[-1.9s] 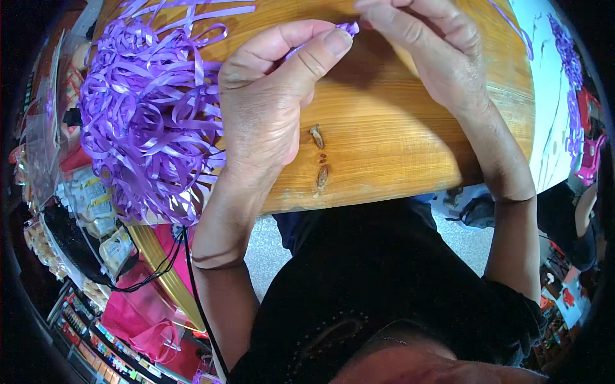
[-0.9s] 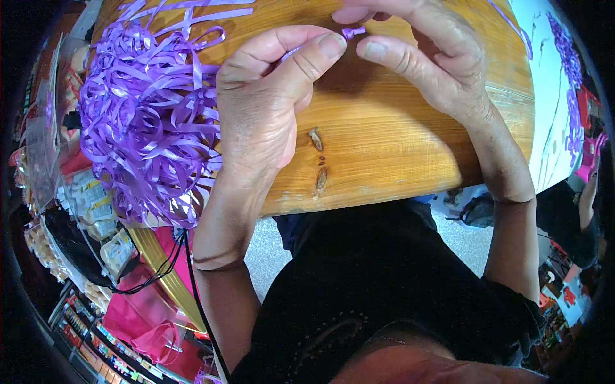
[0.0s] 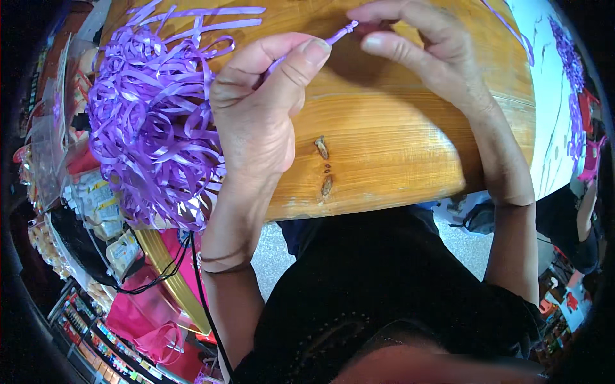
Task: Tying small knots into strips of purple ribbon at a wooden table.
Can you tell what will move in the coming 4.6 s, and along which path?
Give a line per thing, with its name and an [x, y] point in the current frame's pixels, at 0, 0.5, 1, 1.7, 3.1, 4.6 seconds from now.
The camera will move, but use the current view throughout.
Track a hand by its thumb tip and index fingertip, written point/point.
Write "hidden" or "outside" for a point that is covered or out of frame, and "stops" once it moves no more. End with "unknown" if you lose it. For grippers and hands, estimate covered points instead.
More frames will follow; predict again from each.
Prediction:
purple ribbon strip: [338, 36] [340, 12] [304, 37] [386, 31] [281, 2] [281, 11]
left hand: [318, 49]/[311, 41] [251, 84]/[244, 57] [95, 99]/[105, 91] [350, 49]/[359, 47] [263, 25]/[262, 19] [274, 22]/[272, 16]
right hand: [378, 38]/[365, 16] [333, 141]/[295, 114] [438, 32]/[420, 24] [430, 39]/[415, 21] outside [310, 16]/outside

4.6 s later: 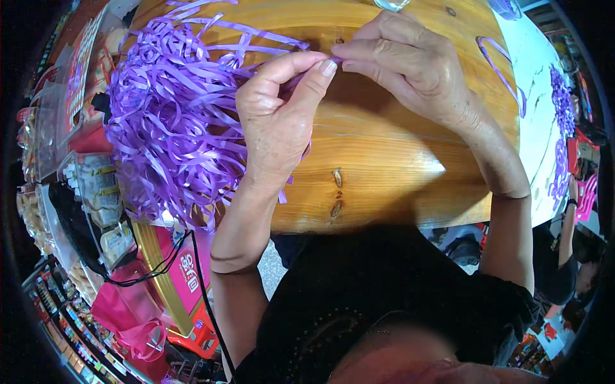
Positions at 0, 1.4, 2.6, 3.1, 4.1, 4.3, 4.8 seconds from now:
purple ribbon strip: [336, 60] [329, 48] [323, 73] [358, 69] [344, 62] [345, 64] [340, 61]
left hand: [328, 68]/[326, 61] [332, 66]/[324, 54] [337, 71]/[337, 72] [350, 77]/[350, 71] [340, 75]/[337, 60] [336, 76]/[338, 59] [332, 74]/[329, 58]
right hand: [358, 71]/[341, 47] [356, 69]/[344, 49] [372, 83]/[343, 53] [365, 65]/[364, 48] [364, 63]/[362, 66] [367, 66]/[363, 68] [374, 62]/[370, 35]

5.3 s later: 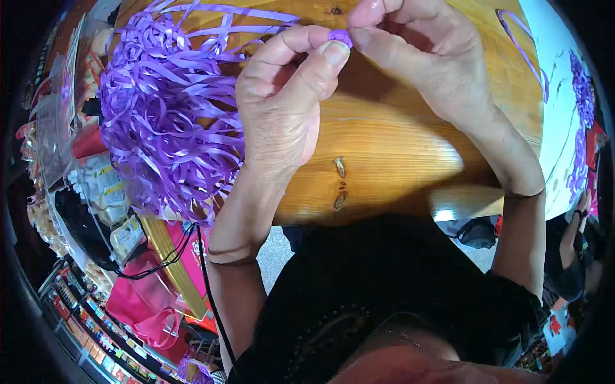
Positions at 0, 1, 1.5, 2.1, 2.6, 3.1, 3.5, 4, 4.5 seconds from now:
purple ribbon strip: [340, 37] [342, 44] [339, 42] [343, 55] [341, 32] [336, 39] [322, 40] [332, 28] [333, 33]
left hand: [335, 55]/[330, 34] [341, 60]/[336, 39] [339, 62]/[332, 37] [336, 52]/[333, 36] [318, 46]/[314, 38] [305, 48]/[298, 39] [298, 46]/[292, 43] [334, 46]/[329, 33] [342, 50]/[330, 37]
right hand: [378, 56]/[377, 42] [385, 67]/[381, 59] [381, 45]/[380, 38] [354, 79]/[328, 16] [379, 34]/[383, 19] [365, 20]/outside [358, 42]/[347, 28] [371, 57]/[357, 44] [366, 46]/[344, 20]

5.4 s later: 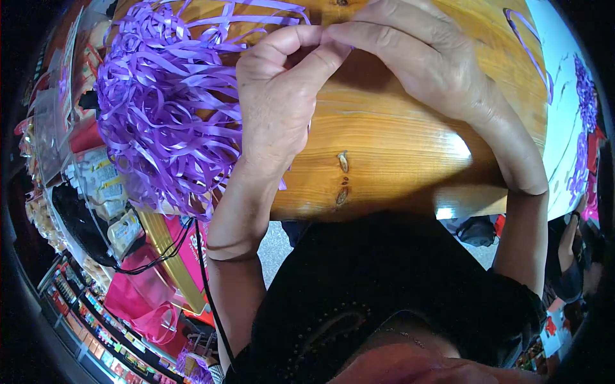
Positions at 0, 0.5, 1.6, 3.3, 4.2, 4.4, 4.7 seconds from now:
purple ribbon strip: [329, 36] [358, 41] [341, 31] [356, 31] [360, 33] [363, 36] [356, 35]
left hand: [345, 42]/[343, 35] [343, 46]/[342, 35] [328, 40]/[333, 28] [341, 43]/[339, 33] [345, 49]/[344, 36] stops
right hand: [363, 36]/[357, 30] [391, 32]/[383, 10] [375, 36]/[373, 14] [407, 42]/[415, 41] [390, 32]/outside [390, 31]/outside [398, 18]/outside

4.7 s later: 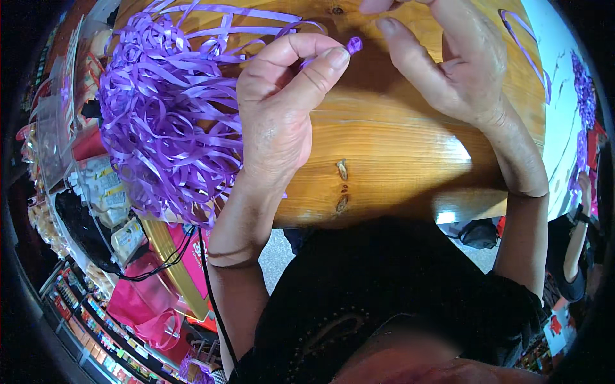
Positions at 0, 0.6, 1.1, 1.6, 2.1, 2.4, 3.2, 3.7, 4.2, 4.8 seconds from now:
purple ribbon strip: [354, 45] [356, 48] [361, 47] [310, 61] [337, 37] [348, 39] [343, 33] [341, 44] [346, 69] [337, 42]
left hand: [341, 59]/[339, 47] [345, 60]/[343, 50] [348, 58]/[344, 49] [342, 56]/[338, 44] [313, 40]/[304, 33] [321, 39]/[314, 28] [349, 48]/[338, 37] [339, 51]/[337, 46] [342, 67]/[340, 59] [333, 46]/[329, 38]
right hand: [395, 27]/outside [388, 48]/outside [394, 38]/[383, 23] [357, 68]/[333, 18] [378, 48]/[373, 30] [384, 58]/[352, 33] [369, 52]/[365, 30] [365, 64]/[349, 38] [383, 75]/[379, 60] [365, 63]/[374, 38]

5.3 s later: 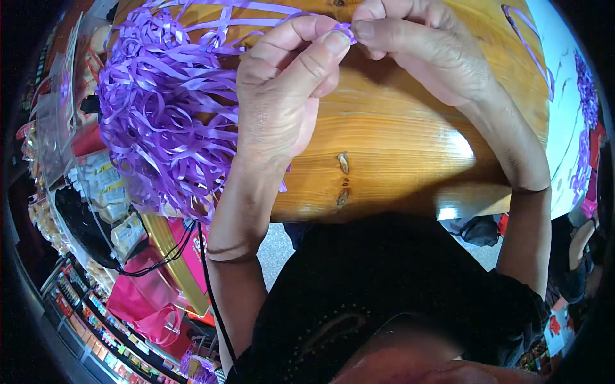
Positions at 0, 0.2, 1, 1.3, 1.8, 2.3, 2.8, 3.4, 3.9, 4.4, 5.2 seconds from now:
purple ribbon strip: [345, 32] [345, 28] [351, 35] [352, 33] [350, 35] [351, 38] [348, 26] [376, 15] [394, 62] [514, 128] [514, 128]
left hand: [336, 35]/[339, 27] [330, 37]/[337, 29] [350, 49]/[347, 33] [349, 45]/[343, 34] [332, 40]/[326, 30] [334, 42]/[329, 33] [317, 35]/[311, 26] [305, 46]/[305, 39] [276, 115]/[278, 78] [327, 154]/[318, 79] [378, 220]/[375, 197]
right hand: [370, 27]/[366, 32] [368, 39]/[359, 35] [386, 39]/[384, 30] [388, 40]/[381, 32] [414, 66]/[415, 61] [376, 50]/[361, 18] [370, 47]/[360, 10] unknown

